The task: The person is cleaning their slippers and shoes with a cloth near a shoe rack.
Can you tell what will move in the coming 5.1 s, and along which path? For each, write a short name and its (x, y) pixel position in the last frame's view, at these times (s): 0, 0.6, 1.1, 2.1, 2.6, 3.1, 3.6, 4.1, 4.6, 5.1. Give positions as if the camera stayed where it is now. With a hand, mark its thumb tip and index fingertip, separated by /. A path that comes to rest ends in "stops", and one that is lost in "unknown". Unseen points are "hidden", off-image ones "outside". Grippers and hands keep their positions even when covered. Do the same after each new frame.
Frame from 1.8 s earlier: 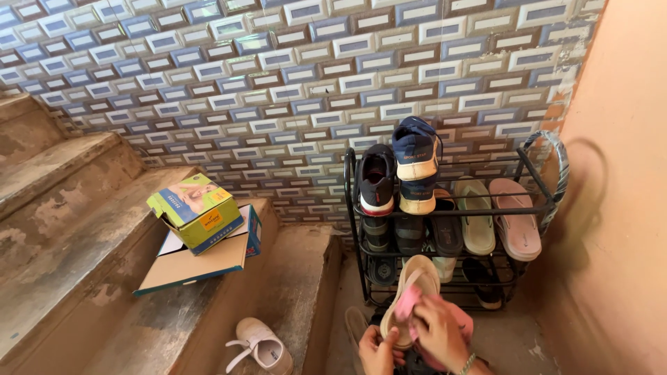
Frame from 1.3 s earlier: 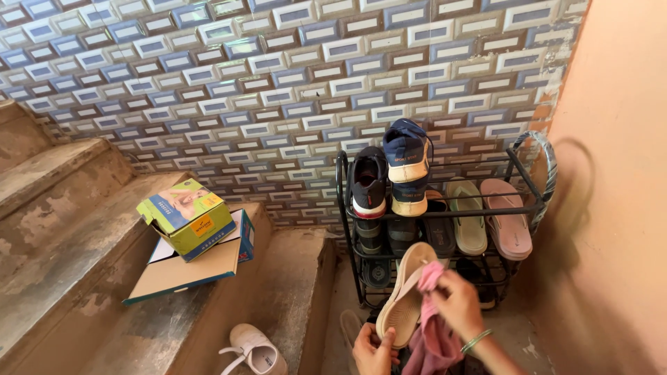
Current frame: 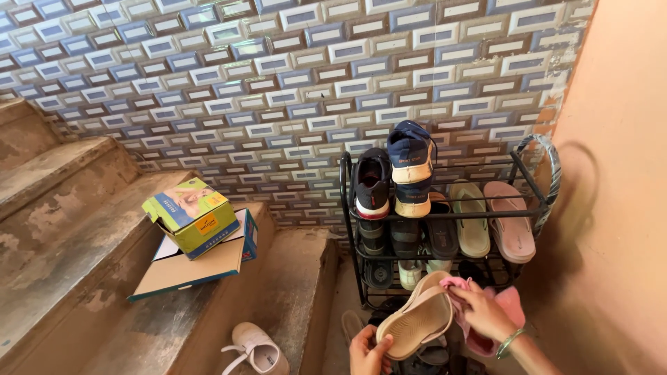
pink cloth: (496, 312) (458, 306) (456, 306) (426, 331) (509, 273) (468, 289) (406, 352) (511, 257) (479, 288) (433, 342)
beige flip-flop: (417, 316) (417, 317) (396, 294) (390, 292) (374, 292) (369, 293) (375, 288) (384, 287) (372, 290) (375, 291)
left hand: (389, 334)/(387, 338) (389, 334)/(379, 328) (369, 322)/(358, 321) (378, 335)/(371, 338) (373, 333)/(364, 338) (366, 336)/(358, 341) (369, 332)/(362, 335) (362, 330)/(354, 328) (358, 337)/(355, 336) (364, 339)/(362, 339)
right hand: (470, 309)/(449, 285) (448, 318)/(434, 314) (464, 277)/(461, 261) (429, 298)/(420, 289) (446, 310)/(443, 285) (493, 267)/(500, 250) (408, 341)/(392, 338) (510, 263)/(542, 254) (523, 255)/(534, 242) (440, 300)/(427, 294)

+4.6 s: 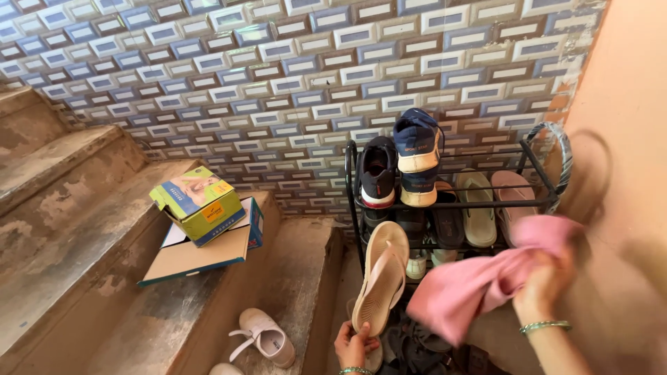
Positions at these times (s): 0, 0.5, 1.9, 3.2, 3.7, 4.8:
pink cloth: (490, 279) (441, 331) outside (479, 328) (481, 313) (440, 351)
beige flip-flop: (381, 278) (384, 280) (415, 308) (473, 269) (468, 269) (480, 266)
beige flip-flop: (359, 312) (359, 312) (359, 312) (359, 312) (359, 312) (372, 319)
left hand: (366, 323)/(363, 322) (372, 325)/(370, 326) (414, 345)/(411, 351) (389, 288)/(394, 286) (360, 289)/(372, 284) (330, 286)/(340, 275)
right hand: (537, 247)/(549, 234) (449, 290)/(436, 284) (428, 349)/(425, 366) (482, 278)/(481, 286) (475, 276)/(483, 288) (388, 346)/(388, 346)

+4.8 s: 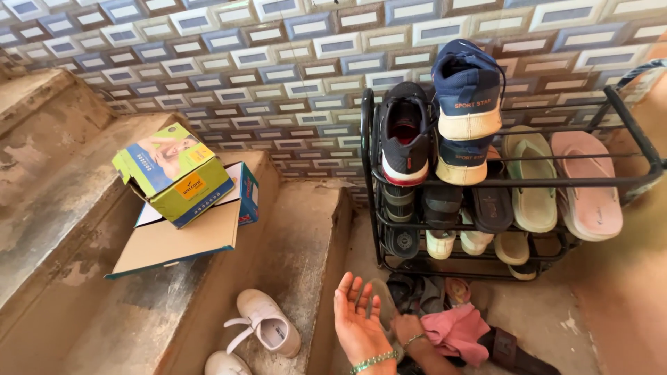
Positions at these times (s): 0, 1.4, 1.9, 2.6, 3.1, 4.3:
pink cloth: (456, 331) outside (574, 347) outside (531, 361) (542, 360)
beige flip-flop: (384, 307) outside (480, 337) (500, 341) (495, 337) (478, 329)
left hand: (336, 293)/(348, 275) (482, 355)/(479, 352) (435, 286)/(468, 294) (442, 293)/(477, 288) (449, 290)/(478, 285) (509, 331)/(494, 297)
right hand: (398, 325)/(399, 324) (517, 374)/(513, 350) (575, 291)/(568, 277) (501, 305)/(490, 287) (506, 302)/(495, 289) (521, 304)/(513, 292)

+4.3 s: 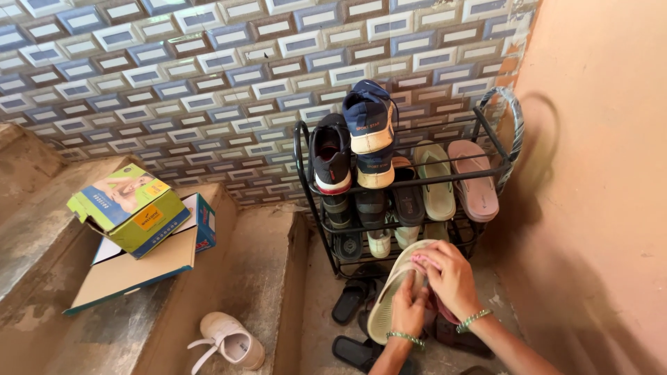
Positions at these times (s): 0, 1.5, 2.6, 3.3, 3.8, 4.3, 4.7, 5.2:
pink cloth: (440, 300) (431, 290) (422, 339) (440, 282) (426, 324) (426, 309) (431, 327) (445, 316)
beige flip-flop: (398, 290) (376, 284) (378, 275) (375, 273) (376, 278) (382, 282) (380, 283) (355, 277)
left hand: (425, 290)/(414, 268) (413, 283)/(408, 283) (411, 307)/(416, 301) (400, 279)/(397, 276) (407, 295)/(413, 293) (408, 302)/(410, 300) (399, 305)/(410, 300) (375, 276)/(373, 277)
right hand: (423, 262)/(417, 254) (425, 255)/(425, 245) (395, 273)/(393, 268) (421, 254)/(411, 242) (417, 275)/(405, 269) (413, 282)/(406, 275) (422, 289)/(411, 282) (431, 275)/(426, 270)

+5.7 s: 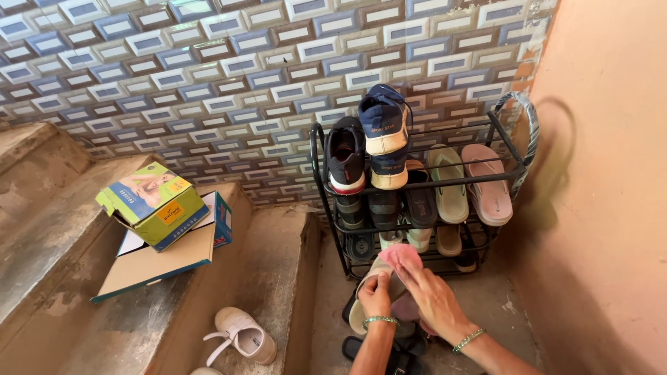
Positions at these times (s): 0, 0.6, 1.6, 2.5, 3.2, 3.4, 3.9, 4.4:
pink cloth: (402, 266) (425, 324) (419, 340) (434, 339) (441, 292) (432, 289) (436, 296) (411, 279)
beige flip-flop: (372, 294) (389, 285) (398, 279) (401, 309) (363, 289) (385, 300) (407, 311) (386, 296)
left hand: (383, 273)/(389, 276) (383, 273)/(388, 271) (387, 269)/(394, 269) (411, 279)/(403, 264) (395, 286)/(386, 267) (417, 304)/(411, 279) (425, 299)/(422, 289) (391, 262)/(390, 259)
right hand: (419, 290)/(400, 263) (419, 293)/(401, 272) (409, 309)/(393, 298) (414, 321)/(420, 311) (444, 251)/(439, 241) (434, 250)/(427, 241) (435, 244)/(428, 240) (429, 287)/(429, 276)

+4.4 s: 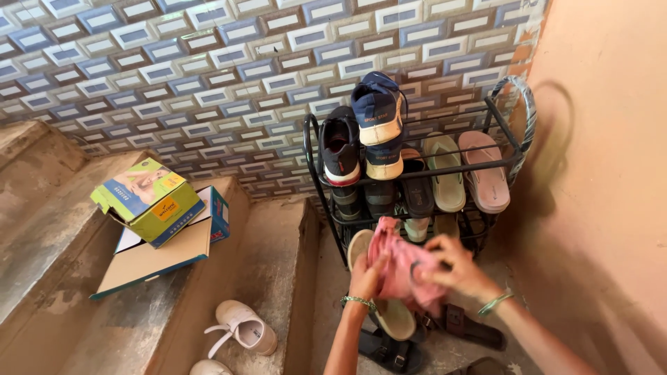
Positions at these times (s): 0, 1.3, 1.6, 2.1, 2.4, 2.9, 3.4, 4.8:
pink cloth: (404, 269) (399, 302) (395, 298) (411, 260) (393, 301) (388, 271) (416, 280) (392, 272)
beige flip-flop: (380, 286) (355, 269) (361, 264) (375, 273) (357, 270) (366, 271) (358, 278) (358, 277)
left hand: (385, 253)/(384, 250) (340, 254)/(334, 244) (353, 252)/(348, 242) (362, 246)/(355, 241) (342, 246)/(330, 247) (365, 254)/(354, 250) (354, 249)/(345, 248) (365, 262)/(362, 260)
right hand: (422, 277)/(423, 266) (404, 319)/(387, 293) (395, 303)/(381, 278) (414, 260)/(406, 232) (394, 296)/(392, 264) (401, 283)/(395, 267) (419, 271)/(407, 252) (400, 276)/(396, 268)

